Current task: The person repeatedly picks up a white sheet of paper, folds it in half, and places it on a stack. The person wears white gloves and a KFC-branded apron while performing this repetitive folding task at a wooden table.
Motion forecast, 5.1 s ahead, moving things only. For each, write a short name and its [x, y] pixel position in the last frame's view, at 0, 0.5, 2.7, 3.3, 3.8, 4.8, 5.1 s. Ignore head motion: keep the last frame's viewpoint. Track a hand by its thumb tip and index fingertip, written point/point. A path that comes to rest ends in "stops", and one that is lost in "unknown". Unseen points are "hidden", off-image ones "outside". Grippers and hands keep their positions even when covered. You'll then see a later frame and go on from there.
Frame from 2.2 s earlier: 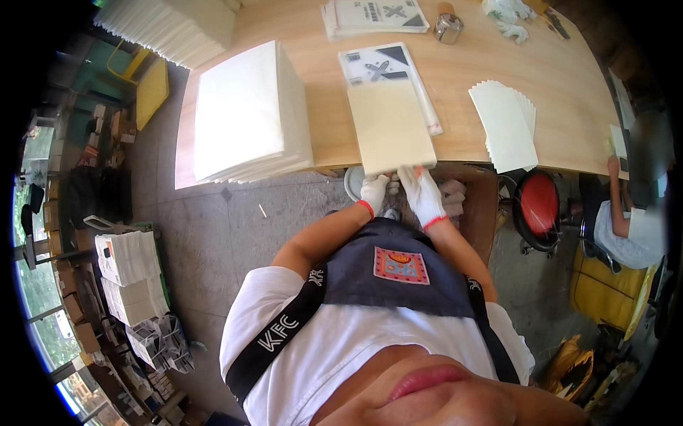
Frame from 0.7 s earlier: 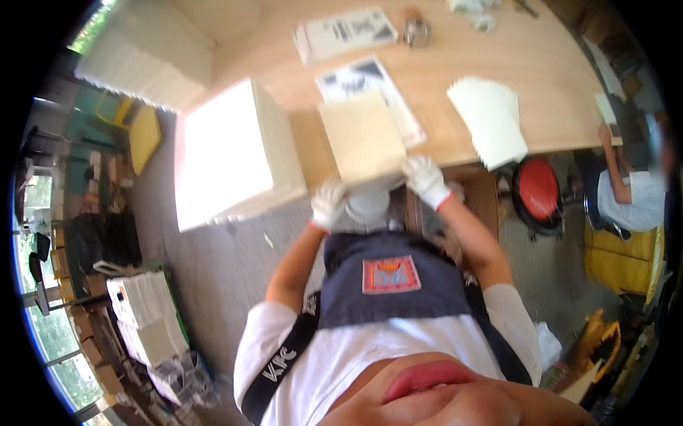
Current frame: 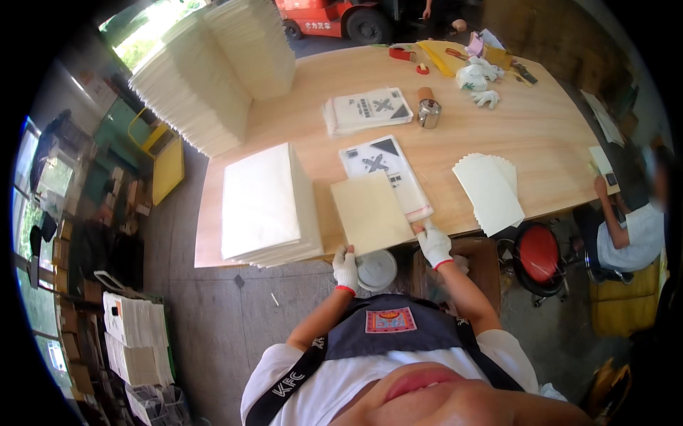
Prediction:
cream paper sheet: [371, 212] [274, 181] [260, 201] stops
cream paper sheet: hidden hidden [422, 237] [421, 242] [413, 242] [387, 204] [385, 207]
clear printed plastic bag: [371, 212] [274, 181] [260, 201] stops
clear printed plastic bag: [382, 164] [382, 164] [384, 181] [381, 180] [386, 186] [386, 207] [385, 211]
left hand: [352, 248]/[354, 249] [225, 244]/[235, 244] [365, 209]/[373, 200] [361, 220]/[366, 207] [382, 222]/[373, 213] [361, 255]/[365, 257] [362, 261]/[368, 261]
right hand: [418, 231]/[426, 230] [331, 213]/[333, 219] [453, 265]/[451, 257] [449, 267]/[450, 259] [439, 271]/[436, 265] [377, 258]/[376, 254] [393, 259]/[391, 255]

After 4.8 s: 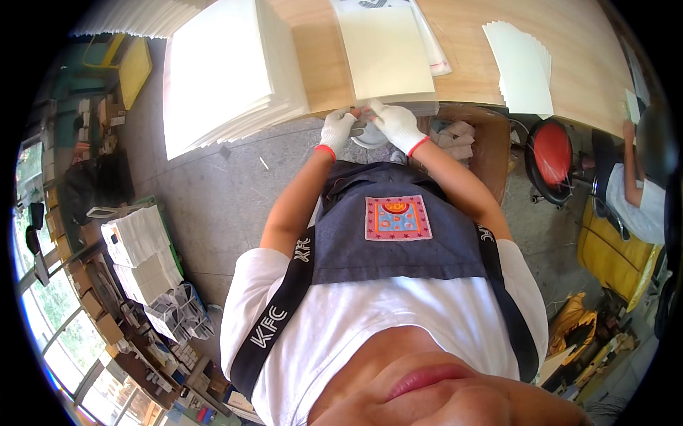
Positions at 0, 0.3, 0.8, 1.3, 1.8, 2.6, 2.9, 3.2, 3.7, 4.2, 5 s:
cream paper sheet: [388, 53] [386, 57] [387, 58] [388, 62] [379, 69] [258, 41] [225, 61] [218, 68] stops
cream paper sheet: hidden hidden hidden hidden hidden hidden hidden [520, 75] [510, 86] [450, 118] [431, 100]
clear printed plastic bag: [388, 56] [387, 62] [387, 62] [388, 66] [379, 69] [258, 41] [225, 61] [218, 68] stops
left hand: [355, 111]/[360, 113] [357, 118]/[364, 119] [358, 120]/[364, 123] [350, 128]/[352, 123] [353, 119]/[347, 118] [202, 128]/[203, 116] [187, 143]/[181, 127] [280, 155]/[281, 145] [381, 76]/[383, 64] [359, 66]/[363, 57] [359, 69]/[369, 59]
right hand: [375, 117]/[374, 111] [395, 119]/[393, 114] [378, 122]/[377, 115] [494, 166]/[497, 165] [427, 112]/[433, 108] [337, 66]/[333, 78] [293, 62]/[299, 75] [487, 90]/[482, 90] [511, 119]/[507, 120] [498, 137]/[490, 129] [461, 135]/[458, 129]

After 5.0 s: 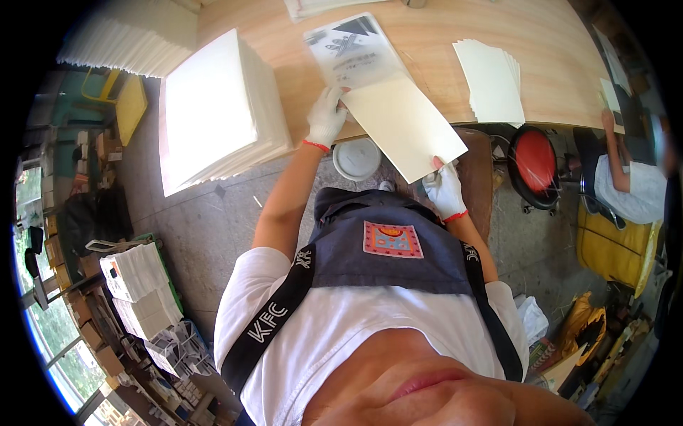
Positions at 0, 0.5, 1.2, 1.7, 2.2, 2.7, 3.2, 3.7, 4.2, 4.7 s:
cream paper sheet: [403, 127] [396, 130] [360, 90] [361, 88] [361, 94] [353, 107] [352, 98] [206, 99] [206, 108] [206, 108]
cream paper sheet: hidden hidden hidden hidden hidden hidden hidden hidden [488, 86] [477, 100]
clear printed plastic bag: [357, 64] [353, 73] [361, 93] [363, 91] [362, 99] [353, 107] [352, 98] [206, 99] [206, 108] [206, 108]
left hand: [336, 105]/[344, 94] [346, 118]/[337, 102] [375, 155]/[378, 149] [343, 151]/[349, 148] [333, 158]/[332, 150] [332, 151]/[325, 154] [331, 141]/[323, 138] [180, 173]/[173, 153] [293, 183]/[293, 174] [352, 110]/[352, 98]
right hand: [437, 157]/[434, 151] [430, 162]/[426, 157] [394, 130]/[387, 126] [357, 150]/[357, 144] [467, 196]/[469, 191] [400, 134]/[407, 133] [394, 133]/[390, 138] [250, 98]/[263, 109] [484, 123]/[482, 129] [483, 132]/[475, 129]

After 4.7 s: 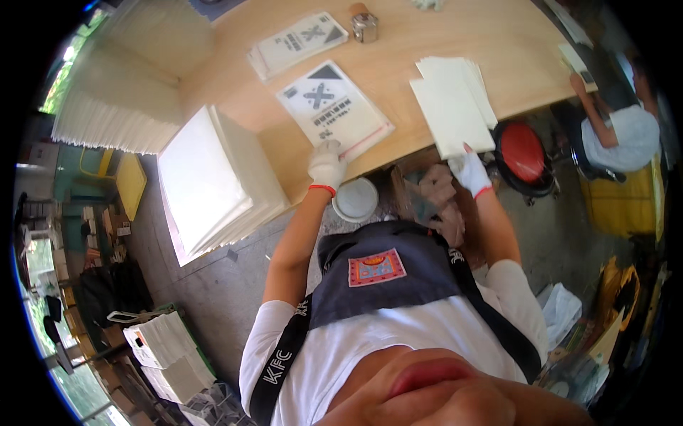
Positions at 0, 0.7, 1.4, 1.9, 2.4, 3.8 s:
cream paper sheet: [451, 115] [390, 161] [386, 149] [390, 151] [381, 160] [352, 129]
clear printed plastic bag: [334, 112] [335, 108] [329, 108] [332, 112] [328, 122] [351, 133]
left hand: [339, 155]/[336, 144] [323, 146]/[328, 139] [331, 153]/[332, 143] [327, 144]/[331, 146] [347, 159]/[362, 151] [342, 195]/[347, 194]
right hand: [466, 143]/[457, 143] [435, 167]/[428, 163] [419, 171]/[415, 166] [432, 164]/[429, 161] [415, 183]/[411, 178] [353, 194]/[351, 188]

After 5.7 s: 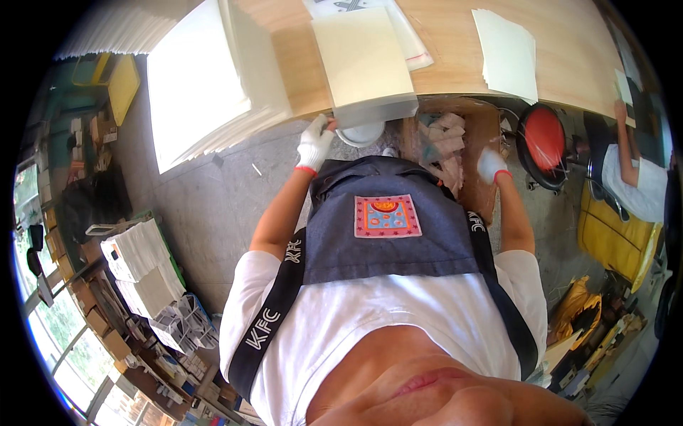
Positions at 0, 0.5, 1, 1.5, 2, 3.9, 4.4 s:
cream paper sheet: [362, 58] [359, 62] [351, 75] [212, 44] [194, 79] stops
cream paper sheet: hidden hidden hidden hidden [504, 53] [416, 83] [398, 98]
clear printed plastic bag: [363, 63] [358, 65] [351, 75] [212, 44] [194, 79] stops
clear printed plastic bag: hidden hidden hidden [359, 29] [359, 29] [364, 21] [368, 52]
left hand: [333, 127]/[332, 123] [334, 121]/[329, 119] [320, 120]/[317, 117] [166, 147]/[160, 128] [227, 170]/[230, 161] [346, 57]/[355, 41] [385, 108]/[388, 98]
right hand: [481, 158]/[485, 157] [411, 114]/[409, 103] [419, 92]/[416, 101] [290, 64]/[302, 81] [390, 55]/[383, 59] [444, 123]/[439, 115] [424, 135]/[420, 130]

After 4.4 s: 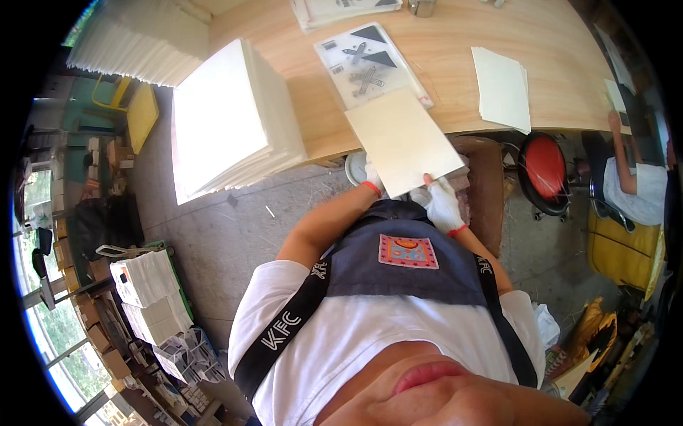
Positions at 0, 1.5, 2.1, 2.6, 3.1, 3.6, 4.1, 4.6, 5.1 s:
cream paper sheet: [403, 142] [372, 103] [366, 117] [209, 99] [213, 118] stops
cream paper sheet: hidden hidden hidden hidden [500, 90] [501, 92] [485, 120] [418, 136] [414, 130]
clear printed plastic bag: [376, 98] [373, 107] [366, 117] [209, 99] [213, 118] stops
left hand: [392, 151]/[394, 142] [352, 161]/[352, 156] [339, 152]/[340, 153] [174, 181]/[172, 167] [274, 201]/[278, 194] [370, 121]/[370, 109] [349, 112]/[353, 103] [347, 107]/[355, 100] [356, 115]/[355, 102]
right hand: [428, 175]/[424, 170] [426, 164]/[422, 142] [421, 135]/[419, 144] [277, 110]/[281, 116] [460, 108]/[456, 110] [495, 120]/[492, 120] [507, 156]/[505, 148] [453, 169]/[451, 164] [438, 166]/[436, 164]

